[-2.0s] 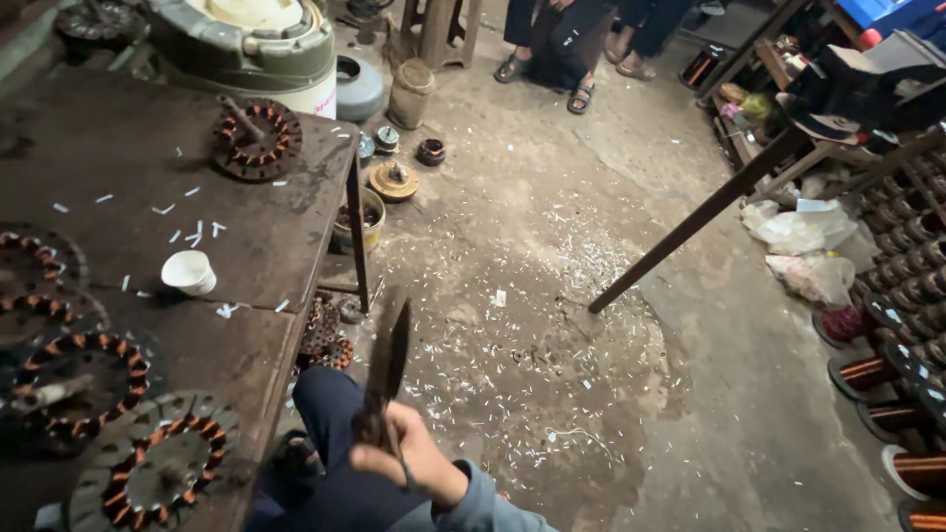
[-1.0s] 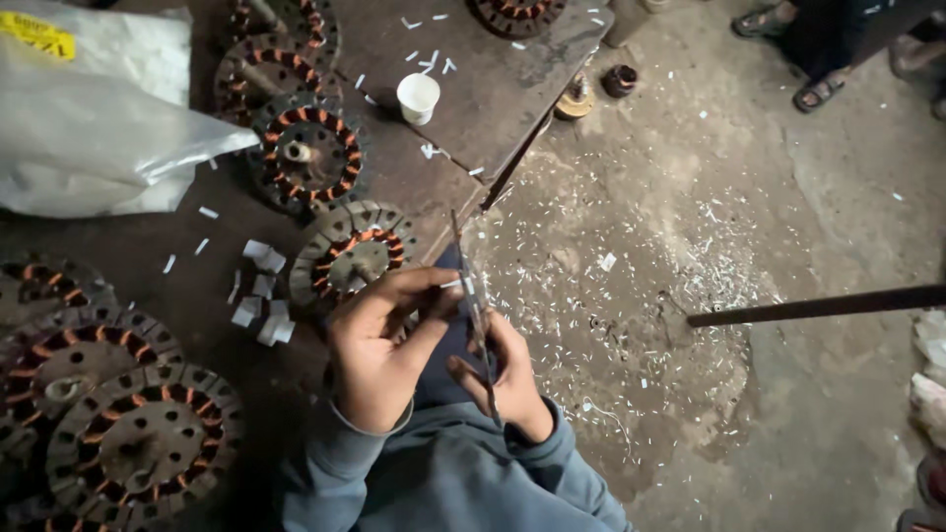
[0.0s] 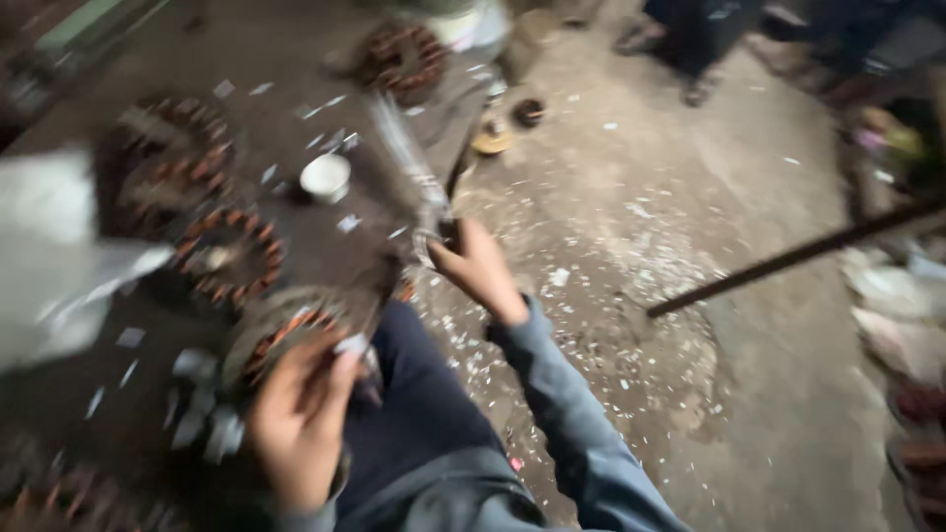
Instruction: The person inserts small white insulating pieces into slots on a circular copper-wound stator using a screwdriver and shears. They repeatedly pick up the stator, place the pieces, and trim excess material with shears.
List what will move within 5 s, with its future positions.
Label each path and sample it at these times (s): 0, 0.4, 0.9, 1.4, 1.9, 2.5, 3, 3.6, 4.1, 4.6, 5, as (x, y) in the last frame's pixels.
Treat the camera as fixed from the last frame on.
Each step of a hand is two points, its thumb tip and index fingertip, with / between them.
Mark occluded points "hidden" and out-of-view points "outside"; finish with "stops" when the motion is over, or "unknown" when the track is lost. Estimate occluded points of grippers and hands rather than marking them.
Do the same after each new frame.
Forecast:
large metal shears: (426, 192) (380, 177) stops
copper-wound stator with shaft: (296, 343) (296, 343) (296, 343) (309, 328) (309, 367) (317, 365) (318, 361) (324, 358) (292, 387) (294, 373) (295, 363)
small white insulating piece: (352, 346) (328, 353) (325, 357) (322, 363) (318, 370) hidden hidden hidden hidden hidden hidden
left hand: (346, 363)/(337, 341) (317, 369)/(314, 348) (278, 386)/(262, 376) (297, 344)/(275, 323) (311, 380)/(289, 349) (311, 379)/(291, 348) (309, 382)/(281, 346) (313, 380)/(283, 330) (306, 412)/(285, 357) (298, 410)/(282, 348) (294, 369)/(289, 333)
right hand: (428, 247)/(446, 231) (390, 262)/(392, 229) (369, 386)/(337, 362) (339, 317)/(328, 305) (352, 371)/(328, 365) (348, 379)/(322, 371) (355, 393)/(327, 378) (348, 384)/(325, 364) (322, 417)/(308, 399) (317, 416)/(306, 402) (308, 414)/(309, 414)

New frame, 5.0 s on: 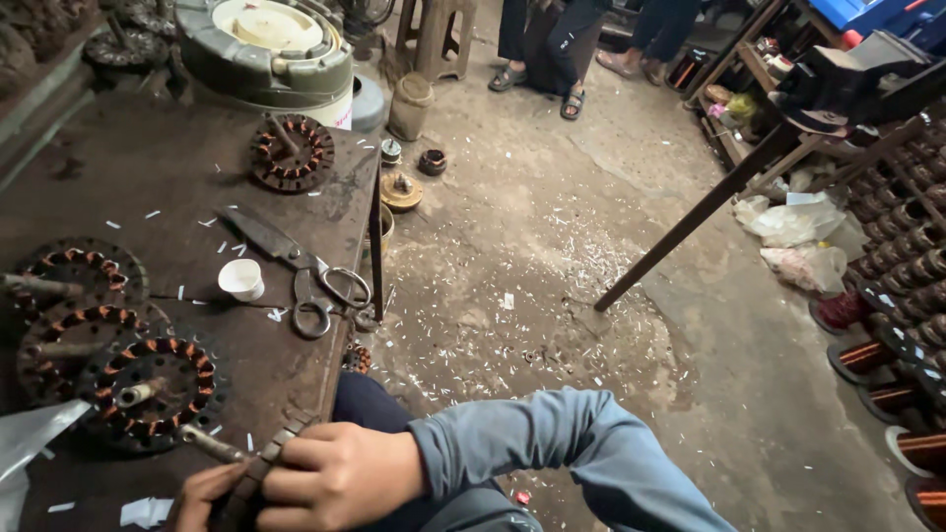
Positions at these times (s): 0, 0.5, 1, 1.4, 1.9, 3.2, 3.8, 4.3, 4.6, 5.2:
copper-wound stator with shaft: (262, 470) (272, 486) (296, 514) (309, 515) (312, 514) (293, 491) (302, 488) (311, 502) (314, 502) (303, 454)
left hand: (262, 476)/(248, 441) (274, 479)/(264, 447) (293, 512)/(270, 490) (336, 531)/(301, 513) outside/(302, 511) (304, 525)/(266, 493) (296, 531)/(270, 485) (327, 531)/(289, 499) (342, 525)/(296, 497) (299, 489)/(261, 468)
right hand: (287, 513)/(288, 511) (301, 498)/(270, 449) outside/(297, 486) outside/(326, 490) outside/(327, 477) (316, 502)/(284, 438) (318, 482)/(309, 442) (340, 529)/(324, 450) outside/(342, 452) (319, 472)/(336, 379)

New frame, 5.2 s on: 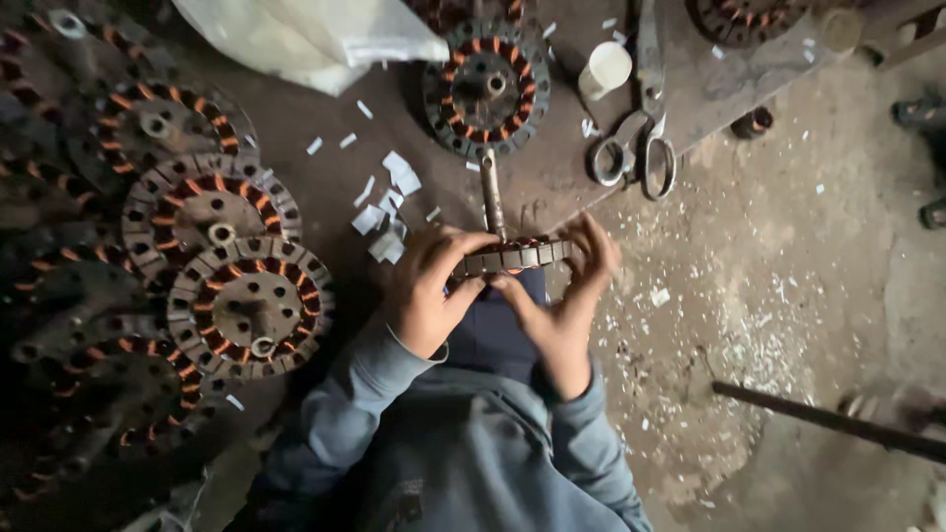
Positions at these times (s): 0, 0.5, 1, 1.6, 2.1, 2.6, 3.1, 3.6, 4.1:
copper-wound stator with shaft: (511, 257) (506, 239) (503, 245) (492, 250) (456, 234) (429, 221) (442, 231) (458, 224) (463, 226)
blue-handled screwdriver: hidden (465, 321) (628, 345) (636, 260) (601, 235) (567, 210) (586, 212) (588, 223) (593, 219)
left hand: (487, 275)/(489, 236) (510, 260)/(503, 215) (516, 271)/(506, 224) (483, 268)/(475, 226) unknown
right hand: (500, 277)/(586, 234) (441, 317)/(455, 283) (672, 366)/(674, 339) (668, 270)/(668, 240) (537, 329)/(547, 276) (549, 234)/(560, 178) (572, 216)/(590, 184) (605, 220)/(647, 184) (609, 219)/(646, 179)

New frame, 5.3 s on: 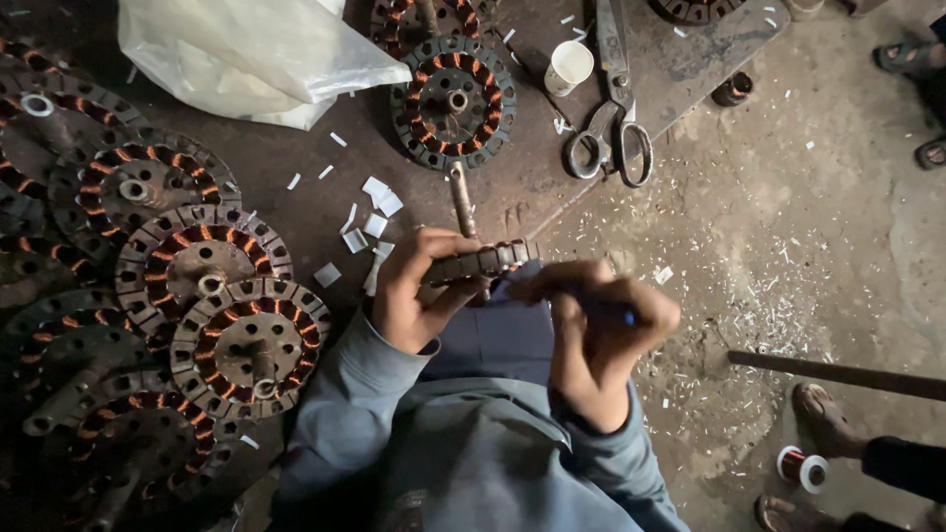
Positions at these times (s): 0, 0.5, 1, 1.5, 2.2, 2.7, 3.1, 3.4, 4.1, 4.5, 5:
large metal shears: (619, 95) (619, 95) (619, 95) (619, 95) (619, 95) (619, 95) (619, 95) (619, 95) (631, 104) (654, 176) (519, 339)
copper-wound stator with shaft: (480, 263) (479, 259) (479, 259) (483, 259) (490, 260) (486, 257) (497, 239) (498, 219) stops
blue-handled screwdriver: (591, 304) (502, 313) (415, 321) (603, 258) (597, 259) (585, 331) (465, 315) (465, 306) (467, 287) stops
small white insulating piece: hidden hidden hidden hidden hidden hidden hidden hidden hidden (401, 313) (483, 313)
left hand: (487, 281)/(471, 244) (486, 286)/(475, 246) (484, 285)/(468, 245) (492, 282)/(476, 238) (490, 280)/(479, 246) (495, 273)/(479, 244) (510, 245)/(486, 219) (509, 219)/(492, 182) (417, 321)/(403, 290) (404, 325)/(402, 304) (470, 337)/(469, 308)
right hand: (562, 290)/(613, 278) (482, 324)/(479, 272) (419, 344)/(395, 296) (595, 260)/(634, 236) (595, 263)/(626, 243) (579, 338)/(599, 324) (463, 333)/(467, 320) (444, 322)/(457, 284) (608, 164)/(643, 157) (634, 243)/(626, 242) (511, 396)/(515, 332)

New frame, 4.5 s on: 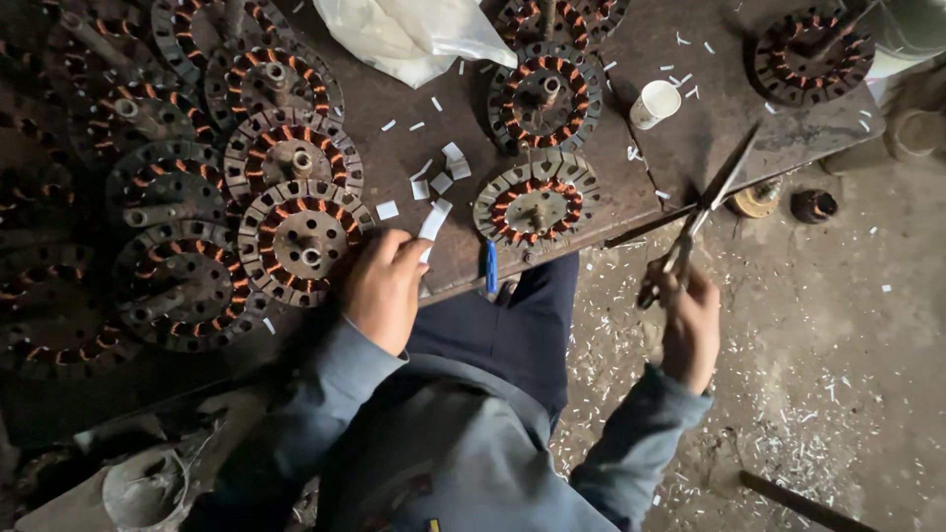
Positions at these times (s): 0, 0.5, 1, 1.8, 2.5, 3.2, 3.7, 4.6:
large metal shears: (701, 214) (524, 314) (517, 293) (674, 128) (681, 138) stops
copper-wound stator with shaft: (537, 202) (537, 202) (537, 202) (537, 202) (537, 202) (548, 225) (546, 232) (541, 236)
small white insulating piece: (426, 254) (498, 256) (503, 253) (487, 217) (523, 220) (566, 220) (563, 225) hidden
left hand: (424, 266)/(429, 246) (479, 274)/(487, 246) (486, 279)/(482, 241) (479, 231)/(483, 205) (501, 216)/(507, 194) (550, 222)/(554, 183) (546, 228)/(555, 190) (545, 249)/(547, 197)
right hand: (663, 272)/(655, 272) (498, 364)/(522, 314) (490, 332)/(520, 323) (663, 177)/(693, 179) (550, 228)/(550, 204) (578, 234)/(582, 220) (583, 244)/(582, 223) (574, 250)/(576, 224)

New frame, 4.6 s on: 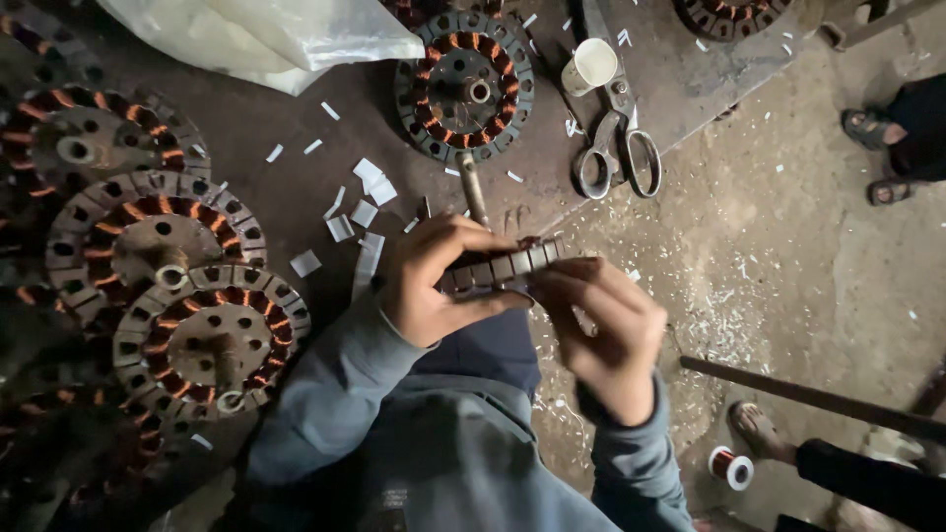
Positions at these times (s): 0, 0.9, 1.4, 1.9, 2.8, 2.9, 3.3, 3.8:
copper-wound stator with shaft: (500, 267) (504, 308) (496, 294) (497, 292) (502, 310) (504, 312) (504, 316) (496, 268)
left hand: (513, 299)/(505, 243) (522, 330)/(517, 287) (504, 320)/(501, 265) (488, 313)/(497, 270) (510, 342)/(500, 295) (513, 347)/(501, 297) (516, 343)/(506, 297) (512, 296)/(499, 238)
right hand: (546, 295)/(545, 271) (523, 327)/(540, 284) (514, 333)/(535, 255) (524, 307)/(530, 268) (507, 331)/(540, 282) (508, 340)/(543, 288) (501, 351)/(543, 290) (482, 308)/(546, 228)

